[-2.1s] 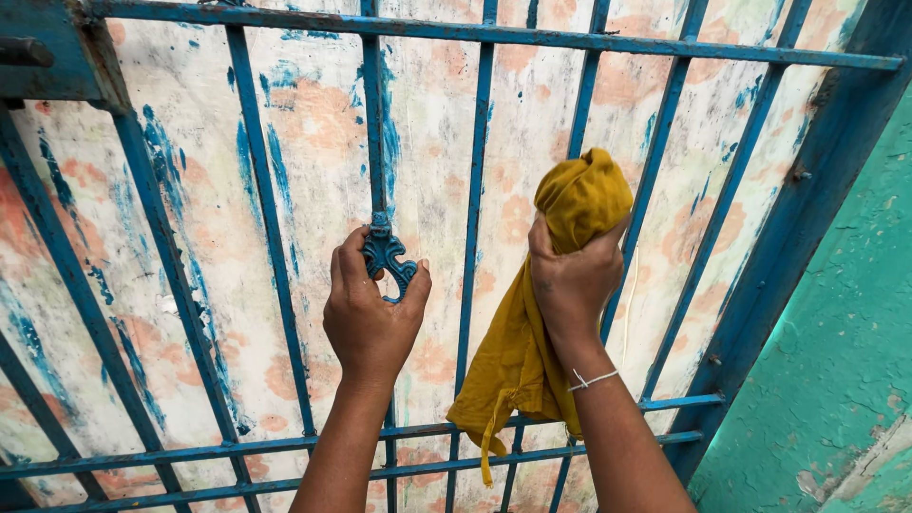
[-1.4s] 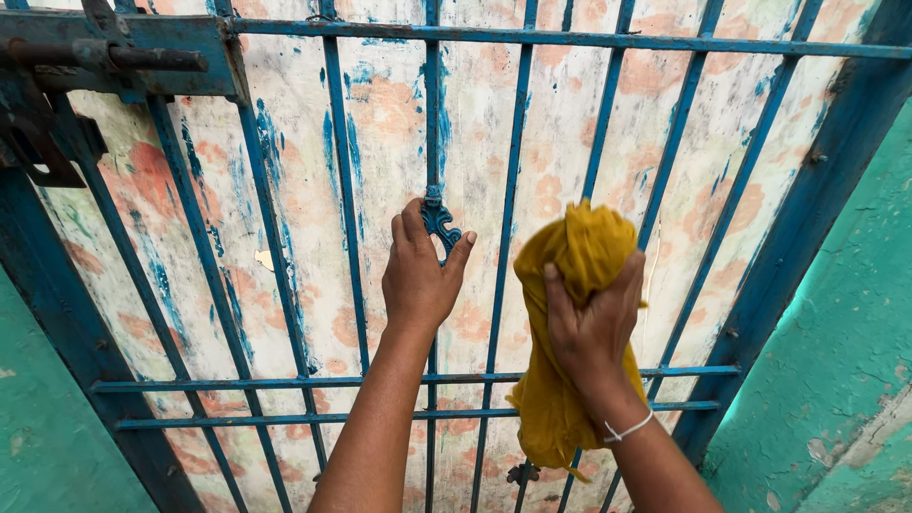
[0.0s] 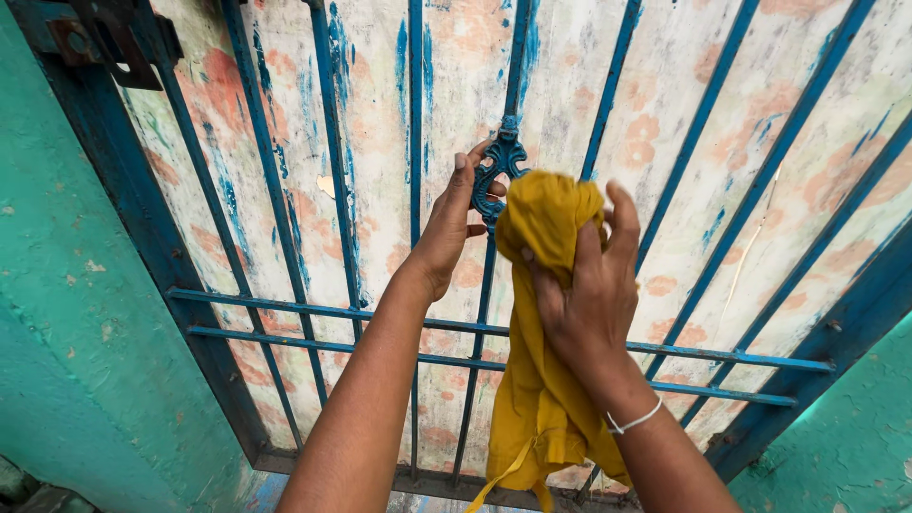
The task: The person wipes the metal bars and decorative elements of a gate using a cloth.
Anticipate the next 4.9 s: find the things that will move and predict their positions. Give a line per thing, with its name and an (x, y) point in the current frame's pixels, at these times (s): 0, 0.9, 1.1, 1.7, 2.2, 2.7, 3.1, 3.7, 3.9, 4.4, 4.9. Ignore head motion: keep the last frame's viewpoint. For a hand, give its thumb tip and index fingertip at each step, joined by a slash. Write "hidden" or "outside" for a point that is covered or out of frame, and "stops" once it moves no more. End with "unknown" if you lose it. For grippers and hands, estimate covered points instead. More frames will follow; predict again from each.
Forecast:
mustard yellow cloth: (539, 335) (475, 341) (475, 382) (376, 187) (384, 259) (395, 343) (318, 184) (320, 316) (269, 236) (230, 220) (237, 296)
left hand: (459, 159)/(491, 144) (408, 263)/(435, 259) (375, 335)/(391, 320) (372, 338)/(352, 290) (379, 350)/(364, 311) (340, 381)/(318, 306) (343, 379)/(308, 307) (337, 387)/(306, 318) (342, 390)/(316, 324) (341, 376)/(315, 337) (274, 380)/(268, 361)
right hand: (531, 257)/(572, 217) (479, 294)/(475, 273) (483, 351)/(469, 323) (411, 104)/(419, 57) (402, 223)/(431, 196) (389, 293)/(384, 241) (312, 126)/(307, 103) (325, 308)/(316, 300) (255, 195)/(250, 190) (229, 181)/(218, 172) (261, 306)/(243, 281)

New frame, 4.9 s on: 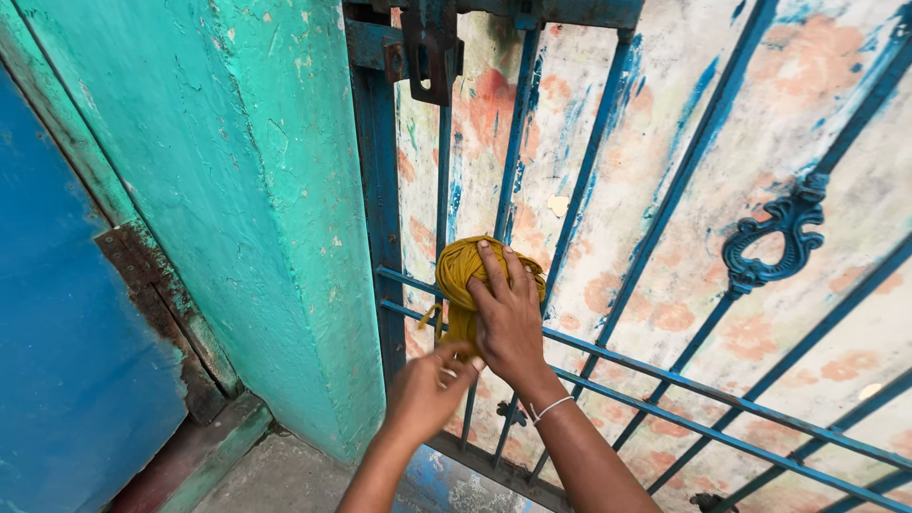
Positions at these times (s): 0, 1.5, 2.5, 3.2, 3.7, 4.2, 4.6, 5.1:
mustard yellow cloth: (465, 292) (441, 264) (727, 188) (649, 354) (784, 254) (769, 333) (662, 312) (787, 400)
left hand: (485, 375)/(470, 353) (462, 242)/(407, 226) (795, 106)/(760, 60) (694, 329)/(653, 288) outside/(885, 132) (824, 200)/(756, 156) (829, 213)/(794, 179) (891, 309)/(841, 250)
right hand: (481, 305)/(473, 280) (690, 320)/(793, 293) (810, 435)/(892, 416) (844, 454)/outside (830, 451)/(901, 400) (830, 452)/outside (824, 454)/outside (838, 464)/outside

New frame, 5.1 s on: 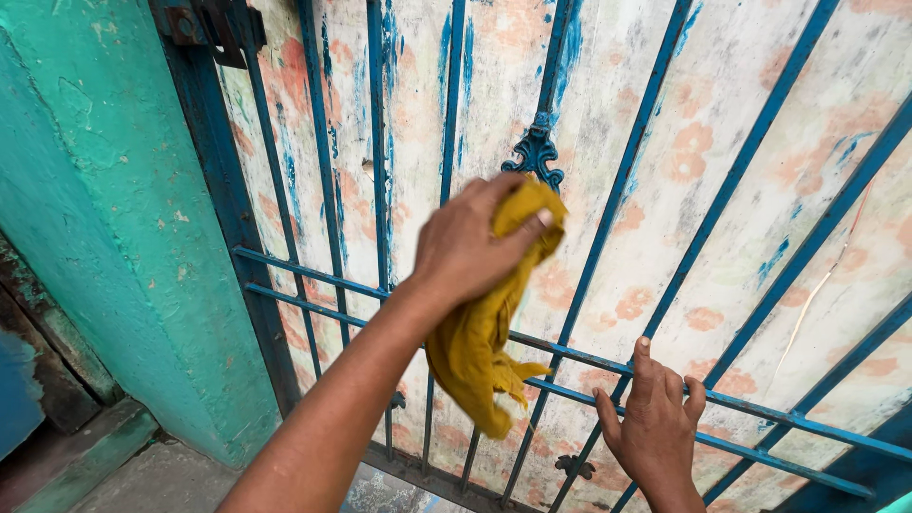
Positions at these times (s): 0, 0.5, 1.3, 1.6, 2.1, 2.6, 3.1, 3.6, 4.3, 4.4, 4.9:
mustard yellow cloth: (484, 313) (370, 224) (450, 385) (516, 376) (526, 415) (575, 436) (466, 284) (471, 269) (453, 310) (489, 341) (563, 463)
left hand: (543, 229)/(524, 188) (502, 168)/(510, 136) (494, 343)/(510, 311) (491, 340)/(511, 334) (413, 299)/(422, 283) (493, 377)/(494, 375) (497, 173)/(481, 144) (507, 160)/(495, 136) (464, 196)/(451, 170) (493, 239)/(484, 209) (493, 204)/(489, 176)
right hand: (601, 398)/(648, 341) (595, 396)/(642, 335) (588, 394)/(639, 340) (536, 397)/(556, 362) (680, 379)/(678, 356) (662, 388)/(647, 364) (686, 389)/(704, 365) (652, 400)/(690, 363) (593, 412)/(642, 375) (509, 439)/(554, 386) (627, 427)/(613, 413)

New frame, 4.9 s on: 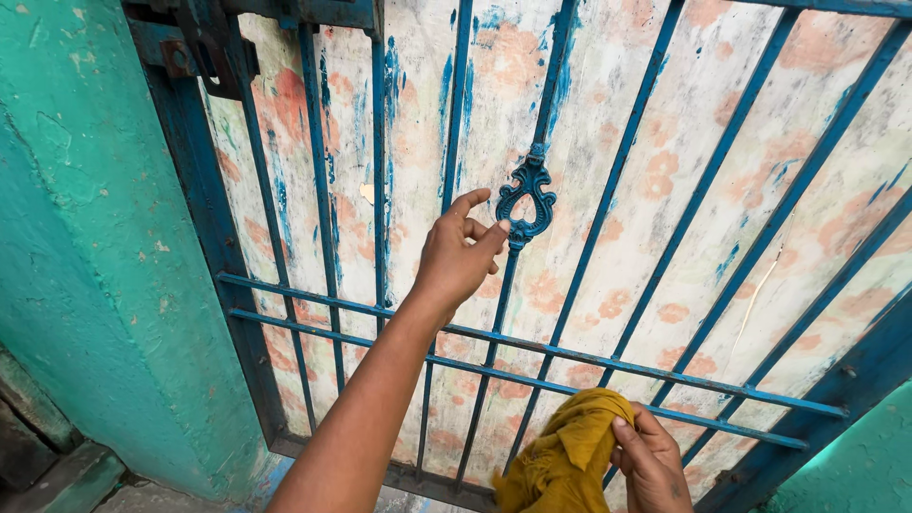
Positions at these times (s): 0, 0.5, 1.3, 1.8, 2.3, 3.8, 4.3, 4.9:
mustard yellow cloth: (567, 459) (621, 457) (572, 402) (626, 218) (579, 265) (638, 279) (610, 367) (807, 242)
left hand: (501, 230)/(492, 202) (514, 182)/(515, 184) (479, 381)/(494, 361) (666, 74)/(634, 6) (630, 177)/(614, 139) (731, 173)/(708, 165) (648, 364)/(636, 309) (885, 116)/(864, 52)
right hand: (622, 419)/(607, 407) (667, 444)/(654, 423) (708, 395)/(687, 355) (825, 320)/(844, 291) (803, 318)/(825, 311) (775, 344)/(787, 338) (781, 352)/(791, 342) (747, 364)/(760, 357)

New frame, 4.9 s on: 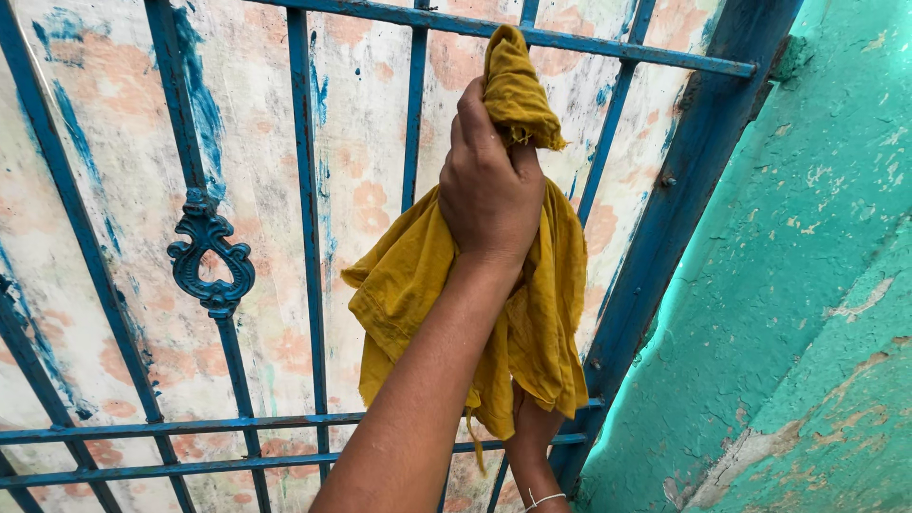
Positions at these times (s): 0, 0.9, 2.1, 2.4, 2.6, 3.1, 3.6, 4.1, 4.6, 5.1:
mustard yellow cloth: (492, 264) (472, 481) (559, 331) (543, 375) (552, 349) (487, 212) (451, 366) (417, 221) (389, 327) (493, 335)
left hand: (520, 136)/(477, 76) (430, 386)/(474, 356) (404, 322)/(427, 347) (395, 327)/(408, 366) (394, 329)/(407, 366) (414, 358)/(420, 349) (328, 312)/(287, 276) (315, 309)/(330, 352) stops
right hand: (515, 376)/(526, 365) outside/(524, 455) (535, 312)/(603, 303) (537, 360)/(602, 342) (549, 285)/(638, 282) (487, 157)/(571, 135) (448, 339)/(510, 318) (409, 150)/(480, 91) (368, 315)/(434, 284) (496, 257)/(584, 228)

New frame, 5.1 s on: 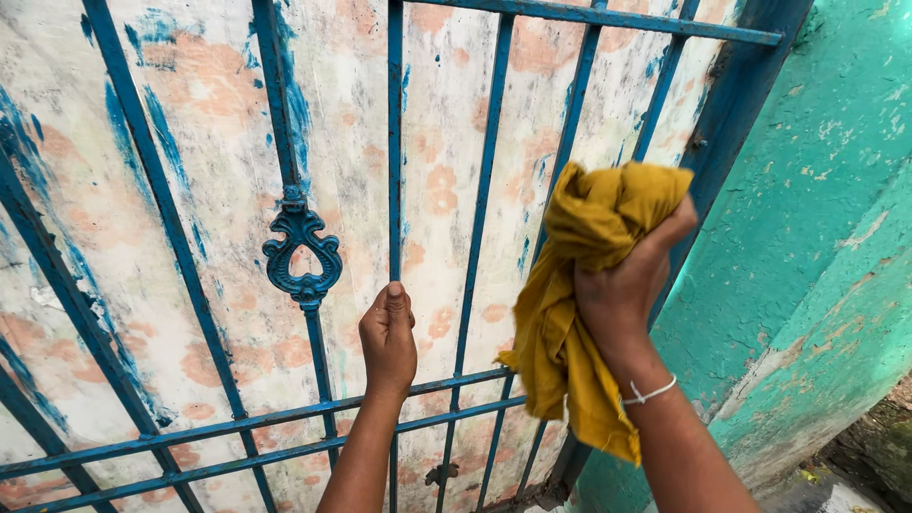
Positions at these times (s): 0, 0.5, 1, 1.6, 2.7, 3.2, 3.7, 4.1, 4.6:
mustard yellow cloth: (577, 292) (549, 210) (536, 378) (634, 174) (787, 241) (688, 402) (776, 168) (698, 247) (624, 397)
left hand: (394, 288)/(408, 323) (393, 285)/(409, 319) (390, 290)/(408, 321) (389, 287)/(410, 314) (454, 301)/(409, 290) (502, 279)/(491, 281) (490, 292)/(494, 316) (487, 285)/(493, 317) (490, 294)/(491, 321)
right hand: (571, 224)/(658, 191) (518, 182)/(604, 154) (540, 375)/(575, 316) (611, 139)/(693, 105) (736, 196)/(757, 128) (667, 350)/(671, 295) (796, 112)/(874, 58) (715, 224)/(756, 198) (636, 398)/(657, 370)

